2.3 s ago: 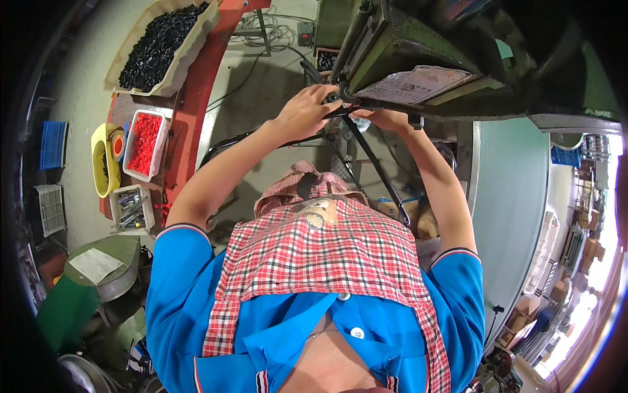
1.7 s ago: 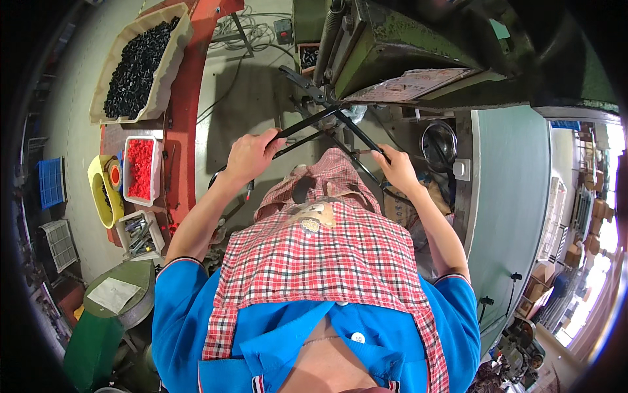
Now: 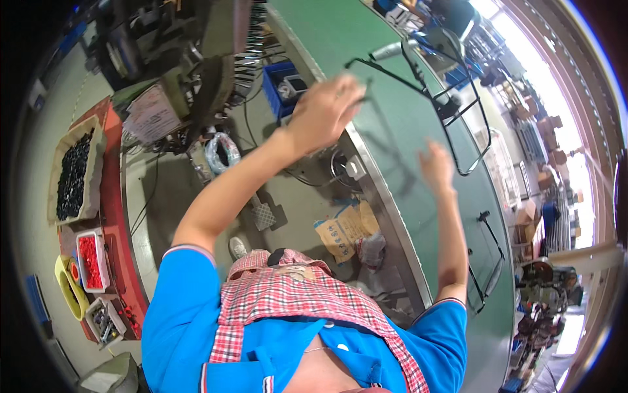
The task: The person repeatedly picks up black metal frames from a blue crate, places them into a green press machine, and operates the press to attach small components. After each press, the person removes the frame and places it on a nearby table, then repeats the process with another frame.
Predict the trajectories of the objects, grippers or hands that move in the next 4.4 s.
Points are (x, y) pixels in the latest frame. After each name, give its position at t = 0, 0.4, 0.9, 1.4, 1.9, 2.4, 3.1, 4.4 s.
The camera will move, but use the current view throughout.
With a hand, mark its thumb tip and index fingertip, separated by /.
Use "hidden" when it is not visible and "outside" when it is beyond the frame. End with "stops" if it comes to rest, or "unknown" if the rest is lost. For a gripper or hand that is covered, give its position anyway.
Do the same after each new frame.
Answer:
left hand: (349, 110)/(353, 92) (202, 258)/(199, 253) (207, 278)/(205, 278) (199, 246)/(196, 241) (192, 221)/(186, 220) (142, 293)/(132, 296) (142, 314)/(143, 315) outside
right hand: (421, 150)/(426, 136) (238, 172)/(238, 169) (239, 159)/(241, 157) (233, 169)/(237, 170) (219, 182)/(224, 185) (245, 191)/(249, 195) (203, 169)/(206, 173) (206, 164)/(209, 158)

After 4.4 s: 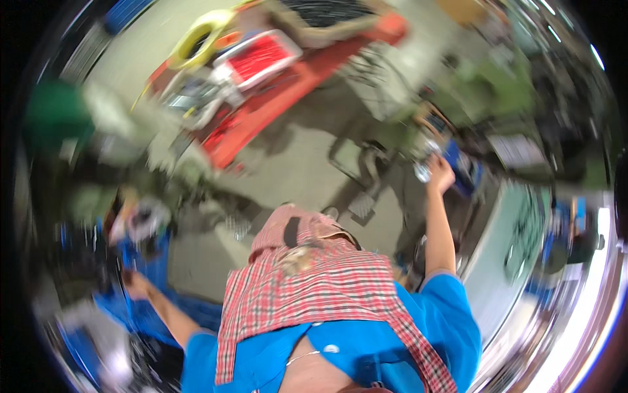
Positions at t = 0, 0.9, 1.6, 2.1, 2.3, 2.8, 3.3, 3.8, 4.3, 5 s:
black U-shaped handle with plastic joints: hidden (445, 358) (459, 292) outside outside outside outside outside outside outside
black metal frame with crossbars: hidden hidden hidden (173, 364) (170, 361) (157, 380) outside outside outside (150, 388)
left hand: (124, 269)/(127, 273) (299, 234)/(293, 240) (297, 307)/(293, 303) (201, 363)/(201, 370) (189, 363)/(196, 359) (161, 390)/(171, 386) outside outside outside outside
right hand: (431, 155)/(434, 155) (436, 353)/(443, 359) (483, 332)/(477, 330) (268, 316)/(290, 319) (225, 338)/(248, 335) (193, 312)/(208, 309) (170, 308)/(183, 302) (159, 328)/(169, 323) (170, 328)/(184, 325) (192, 311)/(204, 306)

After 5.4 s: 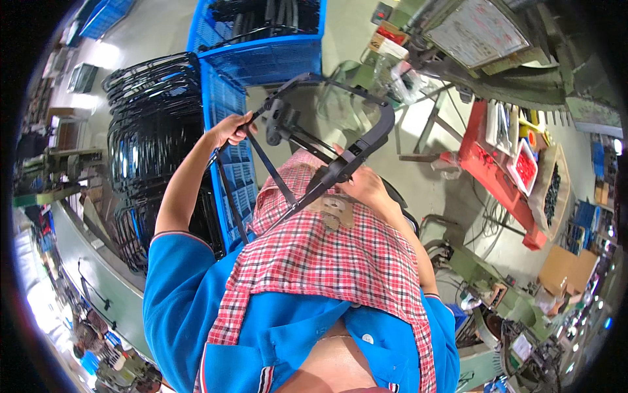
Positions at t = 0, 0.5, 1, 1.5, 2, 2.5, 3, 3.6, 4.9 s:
black U-shaped handle with plastic joints: (322, 157) (316, 147) (340, 124) (358, 134) (338, 119) (381, 88) (379, 92) (382, 102) (386, 104)
black metal frame with crossbars: (289, 162) (303, 172) (300, 122) (298, 92) (320, 111) (337, 77) (333, 87) (344, 90) (344, 86)
left hand: (250, 112)/(253, 131) (289, 147)/(292, 146) (272, 143)/(270, 155) (280, 88)/(272, 106) (304, 115)/(298, 116) (366, 82)/(364, 81) (368, 89)/(365, 88) (416, 54)/(415, 53) (376, 85)/(386, 71)
right hand: (340, 181)/(339, 145) (330, 168)/(336, 128) (349, 145)/(351, 131) (373, 157)/(377, 142) (347, 134)/(357, 112) (393, 112)/(410, 85) (392, 116)/(409, 90) (394, 123)/(408, 92) (390, 117)/(405, 93)

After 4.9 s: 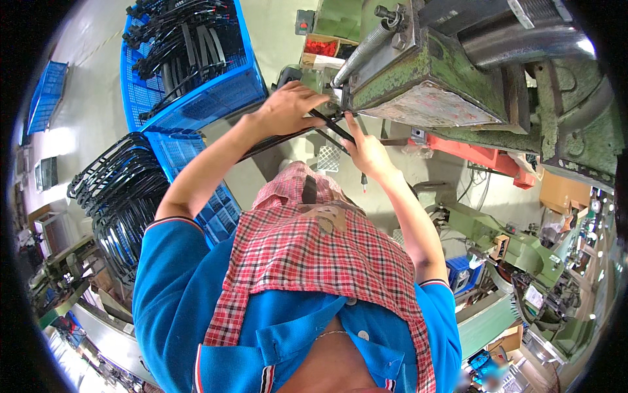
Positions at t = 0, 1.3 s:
black U-shaped handle with plastic joints: (338, 132) (341, 119)
left hand: (320, 122)/(326, 102) (284, 126)/(281, 113)
right hand: (346, 143)/(353, 113) (356, 133)/(365, 143)

